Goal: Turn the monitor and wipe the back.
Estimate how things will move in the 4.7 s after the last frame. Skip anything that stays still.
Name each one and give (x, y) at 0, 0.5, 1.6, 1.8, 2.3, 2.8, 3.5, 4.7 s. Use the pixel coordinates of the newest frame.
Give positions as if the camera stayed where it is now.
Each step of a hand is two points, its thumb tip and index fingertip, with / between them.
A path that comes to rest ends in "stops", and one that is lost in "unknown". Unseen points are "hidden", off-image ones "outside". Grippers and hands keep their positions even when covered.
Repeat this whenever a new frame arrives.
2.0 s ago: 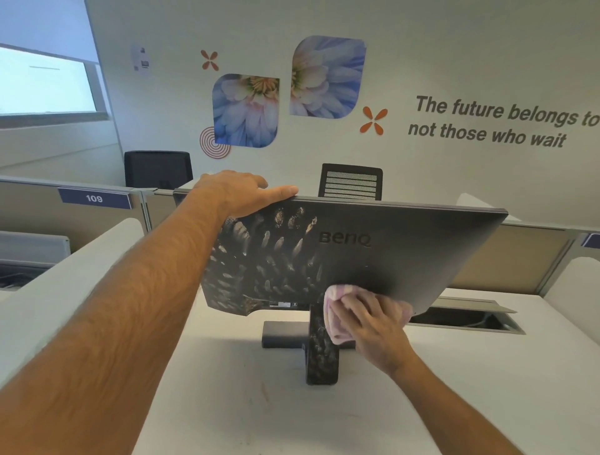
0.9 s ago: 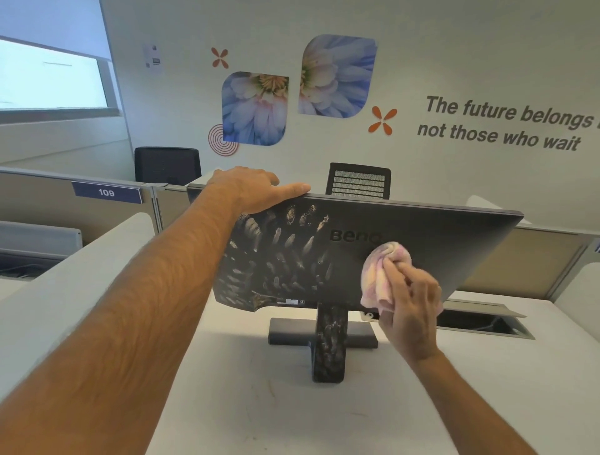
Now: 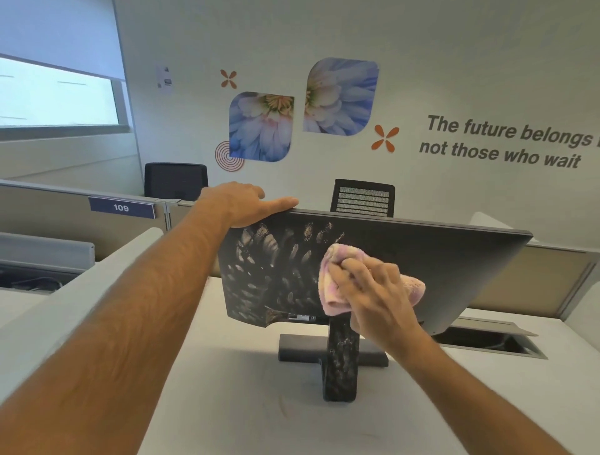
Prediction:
pink striped cloth: (352, 277) (353, 248) (314, 258) (334, 238) (342, 231) (342, 272) (342, 312) (324, 331)
right hand: (353, 296)/(345, 257) (348, 273)/(354, 231) (319, 284)/(299, 247) (332, 261)/(332, 219) (333, 257)/(335, 215) (340, 300)/(325, 269) (341, 332)/(324, 304) (315, 349)/(301, 325)

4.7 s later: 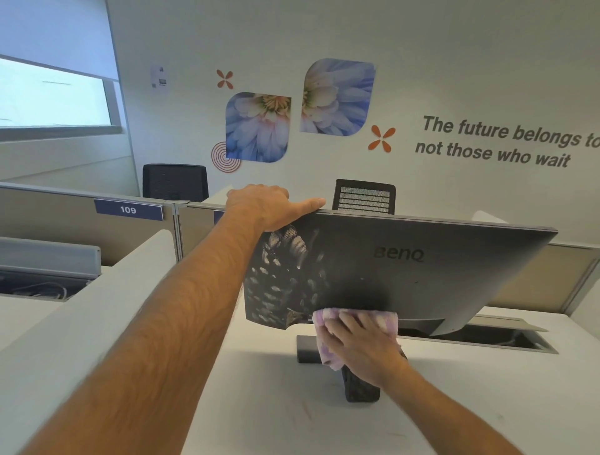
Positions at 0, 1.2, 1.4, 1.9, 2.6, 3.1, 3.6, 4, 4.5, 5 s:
pink striped cloth: (349, 331) (334, 317) (343, 271) (355, 238) (317, 270) (314, 244) (316, 219) (294, 235) (279, 229) (277, 246)
left hand: (322, 202)/(283, 206) (323, 201)/(283, 204) (322, 201)/(282, 202) (297, 194)/(270, 200) (293, 194)/(269, 204) (293, 194)/(269, 207) (260, 177)/(276, 190) (250, 186)/(276, 215) (257, 184)/(273, 211) (253, 187)/(269, 221)
right hand: (340, 349)/(326, 326) (327, 331)/(311, 306) (342, 288)/(335, 255) (345, 265)/(346, 225) (323, 285)/(300, 256) (319, 255)/(307, 223) (311, 244)/(313, 202) (294, 254)/(287, 220) (273, 248)/(264, 218) (252, 258)/(249, 238)

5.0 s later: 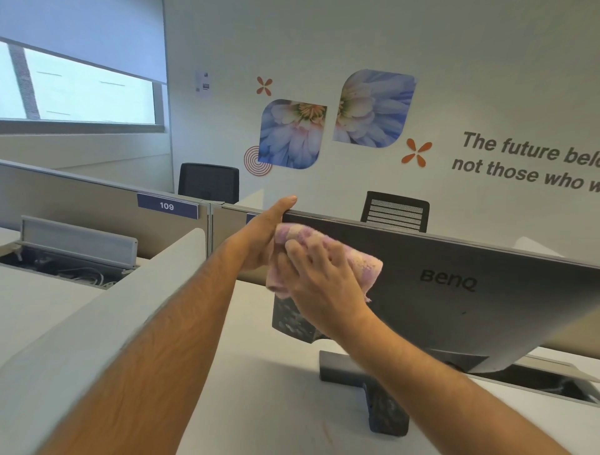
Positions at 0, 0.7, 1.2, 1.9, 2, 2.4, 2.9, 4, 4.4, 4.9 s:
pink striped cloth: (317, 259) (330, 300) (335, 287) (325, 336) (319, 332) (319, 349) (296, 333) (293, 315) (299, 346) (303, 341)
right hand: (290, 269)/(288, 247) (335, 302)/(319, 276) (336, 299)/(324, 272) (311, 348)/(302, 325) (309, 338)/(299, 318) (300, 359)/(300, 345) (292, 344)/(278, 312) (283, 320)/(280, 308) (279, 357)/(285, 343) (289, 355)/(289, 343)

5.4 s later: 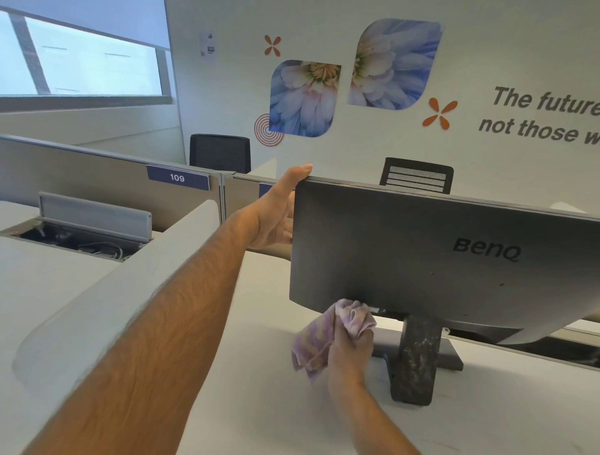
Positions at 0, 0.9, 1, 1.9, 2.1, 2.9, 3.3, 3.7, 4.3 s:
black BenQ monitor: (450, 265) (451, 266) (451, 267) (469, 273) stops
pink striped cloth: (330, 335) (345, 357) (349, 357) (435, 343) (438, 332) (436, 387) (434, 416) (436, 416) (470, 385)
left hand: (305, 164)/(324, 191) (305, 165)/(322, 191) (304, 164)/(320, 190) (418, 178)/(405, 181) (444, 182)/(428, 188) (440, 184)/(423, 200) stops
right hand: (338, 318)/(345, 316) (335, 355)/(337, 326) (338, 350)/(339, 324) (447, 377)/(417, 338) (443, 370)/(418, 328) (436, 401)/(412, 363) (428, 427)/(410, 391) (430, 422)/(411, 385) (458, 353)/(458, 352)

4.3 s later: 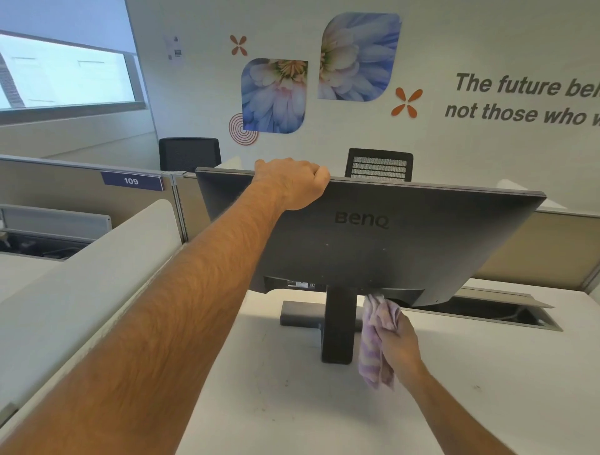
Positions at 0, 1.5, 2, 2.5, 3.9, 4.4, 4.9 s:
pink striped cloth: (377, 340) (334, 371) (441, 265) (483, 204) (234, 243) (324, 345) outside
left hand: (318, 169)/(309, 182) (318, 169)/(309, 183) (313, 160)/(307, 179) (186, 126)/(223, 147) (142, 134)/(210, 147) (268, 156)/(257, 152) (333, 189)/(304, 173)
right hand: (367, 314)/(370, 314) (309, 379)/(312, 361) (438, 230)/(433, 212) (489, 187)/(491, 179) (241, 268)/(221, 246) (312, 321)/(313, 312) outside

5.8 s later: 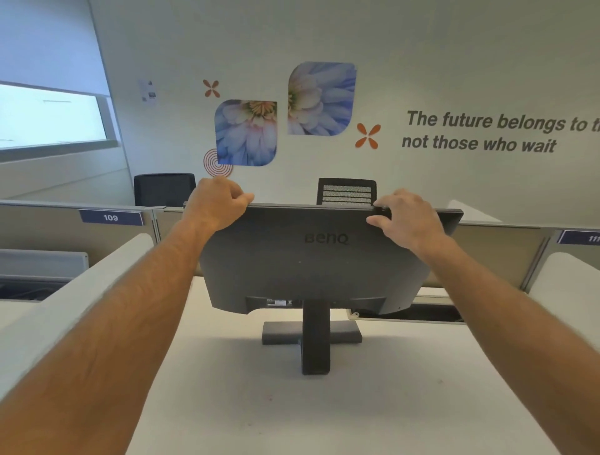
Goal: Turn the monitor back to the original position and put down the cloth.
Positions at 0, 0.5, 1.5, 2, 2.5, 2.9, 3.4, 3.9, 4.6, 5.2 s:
black BenQ monitor: (319, 259) (307, 261) (293, 303) (313, 302) (346, 305) (344, 285) (336, 278) stops
left hand: (253, 194)/(243, 203) (266, 212)/(243, 211) (300, 225)/(337, 206) (311, 235)/(334, 212) (316, 238)/(325, 203) (315, 236)/(318, 204) (314, 237)/(315, 201) (319, 235)/(318, 196) outside/(314, 443) (349, 439)/(351, 415)
right hand: (368, 216)/(377, 200) (366, 212)/(371, 199) (281, 237)/(314, 232) (321, 256)/(316, 242) (359, 241)/(358, 234) (402, 225)/(386, 219) (409, 212)/(392, 202) (414, 216)/(394, 200) outside/(343, 448) outside/(342, 451)

